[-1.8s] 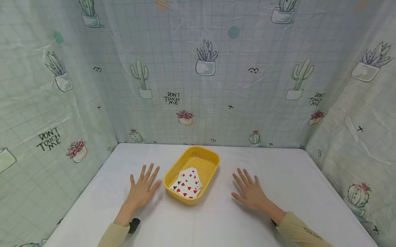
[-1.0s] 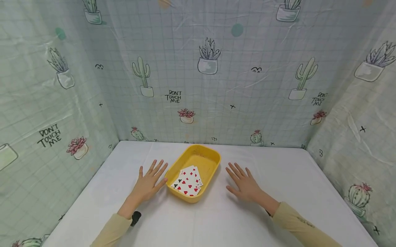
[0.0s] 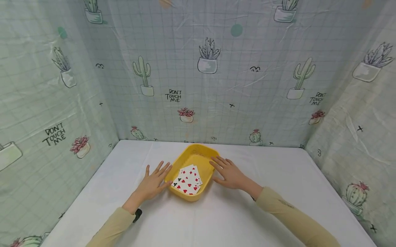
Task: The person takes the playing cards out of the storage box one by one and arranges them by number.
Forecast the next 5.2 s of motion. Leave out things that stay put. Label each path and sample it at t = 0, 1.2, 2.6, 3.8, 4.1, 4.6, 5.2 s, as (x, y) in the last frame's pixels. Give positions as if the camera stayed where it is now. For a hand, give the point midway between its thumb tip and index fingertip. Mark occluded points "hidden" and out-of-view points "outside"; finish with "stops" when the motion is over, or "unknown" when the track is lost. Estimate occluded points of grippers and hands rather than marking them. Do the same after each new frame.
six of hearts playing card: (187, 187) (187, 187) (187, 186) (189, 182) (192, 179) (198, 173) (210, 171)
right hand: (210, 170) (185, 183) (186, 188) (187, 183) (190, 179) (196, 175) (208, 172)

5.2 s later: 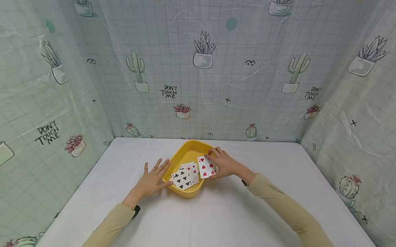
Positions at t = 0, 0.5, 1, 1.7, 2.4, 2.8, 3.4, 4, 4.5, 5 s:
six of hearts playing card: (207, 167) (216, 165) (224, 164) (230, 164) stops
right hand: (205, 168) (215, 166) (223, 165) (228, 165) (229, 167) (229, 167) (230, 168) (226, 164) (217, 161) (205, 163)

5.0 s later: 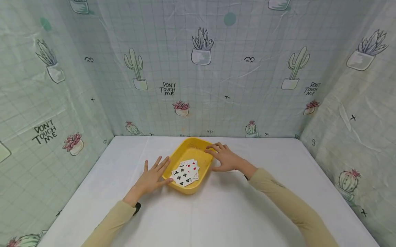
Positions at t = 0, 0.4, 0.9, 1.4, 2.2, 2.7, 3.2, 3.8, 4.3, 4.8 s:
six of clubs playing card: (182, 177) (182, 177) (182, 177) (182, 177) (182, 178) (182, 178) (182, 178) (184, 177) (186, 174) (192, 170)
right hand: (205, 161) (197, 165) (188, 168) (183, 171) (181, 179) (181, 180) (181, 179) (182, 178) (185, 174) (190, 170)

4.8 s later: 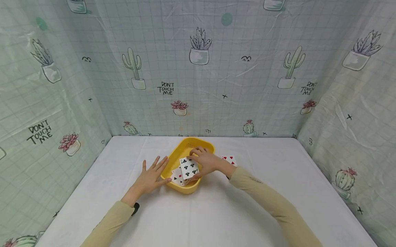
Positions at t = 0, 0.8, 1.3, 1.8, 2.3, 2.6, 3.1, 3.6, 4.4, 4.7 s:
six of clubs playing card: (189, 168) (211, 162) (219, 163) (227, 161) (234, 160) (237, 161) (241, 160) (246, 161) stops
right hand: (188, 168) (210, 163) (219, 164) (227, 163) (235, 162) (237, 162) (241, 162) (246, 162) stops

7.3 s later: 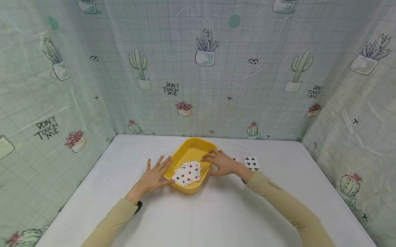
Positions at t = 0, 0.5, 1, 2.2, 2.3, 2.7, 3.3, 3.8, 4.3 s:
five of diamonds playing card: (189, 172) (189, 172) (189, 172) (187, 171) (187, 171) (186, 171) (189, 167) (193, 162) (198, 161)
right hand: (203, 167) (194, 169) (186, 172) (187, 173) (187, 173) (188, 173) (190, 169) (194, 164) (200, 161)

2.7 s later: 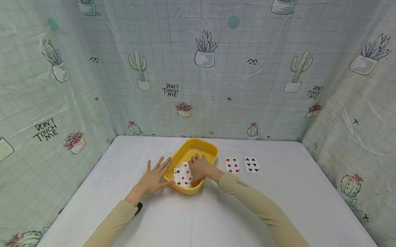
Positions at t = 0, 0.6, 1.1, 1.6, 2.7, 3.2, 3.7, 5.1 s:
five of diamonds playing card: (186, 172) (189, 168) (194, 164) (198, 162) (215, 166) (225, 173) (230, 181) (238, 186)
right hand: (188, 174) (190, 170) (194, 166) (200, 163) (217, 168) (227, 174) (233, 182) (240, 187)

